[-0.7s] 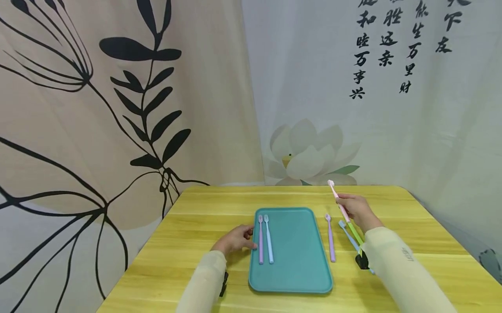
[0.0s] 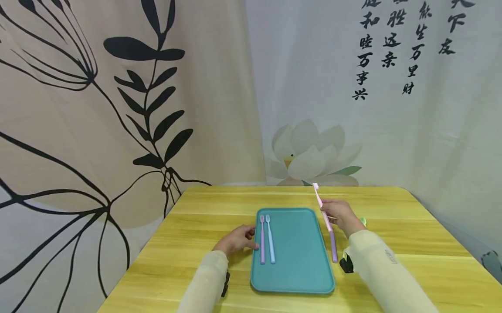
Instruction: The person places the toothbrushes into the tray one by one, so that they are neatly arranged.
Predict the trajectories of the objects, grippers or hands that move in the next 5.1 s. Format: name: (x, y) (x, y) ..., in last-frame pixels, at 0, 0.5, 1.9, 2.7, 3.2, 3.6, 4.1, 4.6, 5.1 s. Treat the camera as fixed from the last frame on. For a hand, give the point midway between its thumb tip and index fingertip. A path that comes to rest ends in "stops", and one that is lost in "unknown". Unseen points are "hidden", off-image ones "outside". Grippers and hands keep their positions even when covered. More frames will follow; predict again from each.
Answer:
pink toothbrush: (323, 208) (311, 212) (287, 231) (280, 239) stops
right hand: (316, 205) (305, 211) (281, 229) (274, 237) (274, 236) (274, 233) (279, 224) (295, 210) (322, 201)

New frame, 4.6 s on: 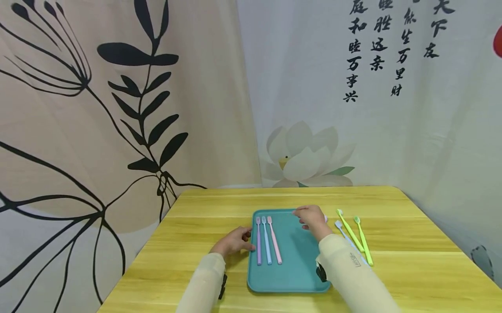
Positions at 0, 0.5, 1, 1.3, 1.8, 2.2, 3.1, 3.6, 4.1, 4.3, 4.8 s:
right hand: (290, 211) (316, 201) (351, 198) (362, 204) (362, 213) (361, 223) (357, 231) stops

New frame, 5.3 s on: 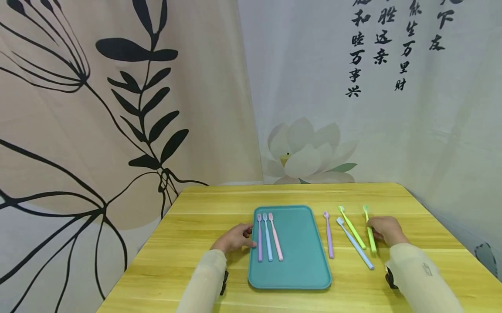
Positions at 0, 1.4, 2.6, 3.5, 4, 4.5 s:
green toothbrush: (369, 230) (346, 221) (325, 219) (306, 224) (298, 228) (291, 230)
right hand: (365, 226) (338, 213) (318, 212) (299, 216) (291, 220) (284, 222)

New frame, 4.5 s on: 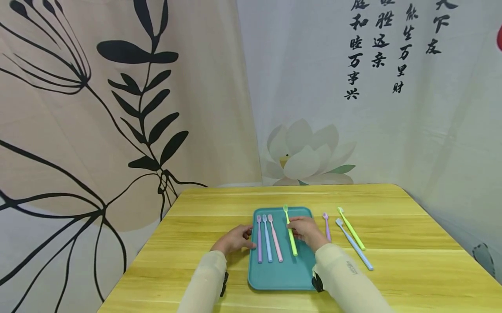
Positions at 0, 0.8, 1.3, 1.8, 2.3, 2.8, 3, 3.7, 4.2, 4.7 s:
green toothbrush: (290, 231) (285, 235) (283, 238) stops
right hand: (284, 223) (278, 227) (277, 232) (278, 232) (280, 231) (286, 225) (295, 221) (328, 217) (342, 214) (350, 215)

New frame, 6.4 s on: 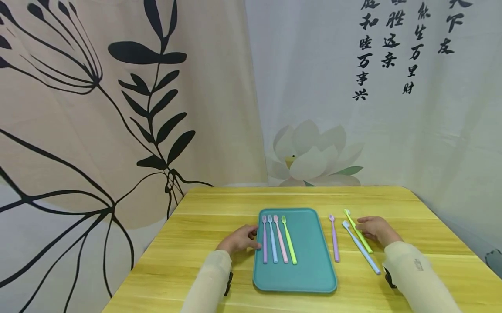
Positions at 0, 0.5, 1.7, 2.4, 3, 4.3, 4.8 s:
green toothbrush: (358, 231) (358, 231) (361, 228) (359, 220) (347, 215) (322, 217) (314, 223)
right hand: (353, 224) (352, 226) (356, 224) (353, 216) (340, 211) (315, 212) (306, 217)

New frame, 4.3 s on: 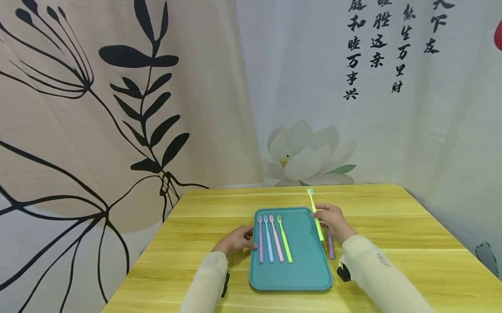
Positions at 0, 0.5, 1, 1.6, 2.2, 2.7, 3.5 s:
green toothbrush: (316, 216) (308, 221) (300, 227) (295, 233) (291, 237) stops
right hand: (309, 211) (300, 215) (294, 223) (289, 229) (286, 233) (286, 233) (291, 224)

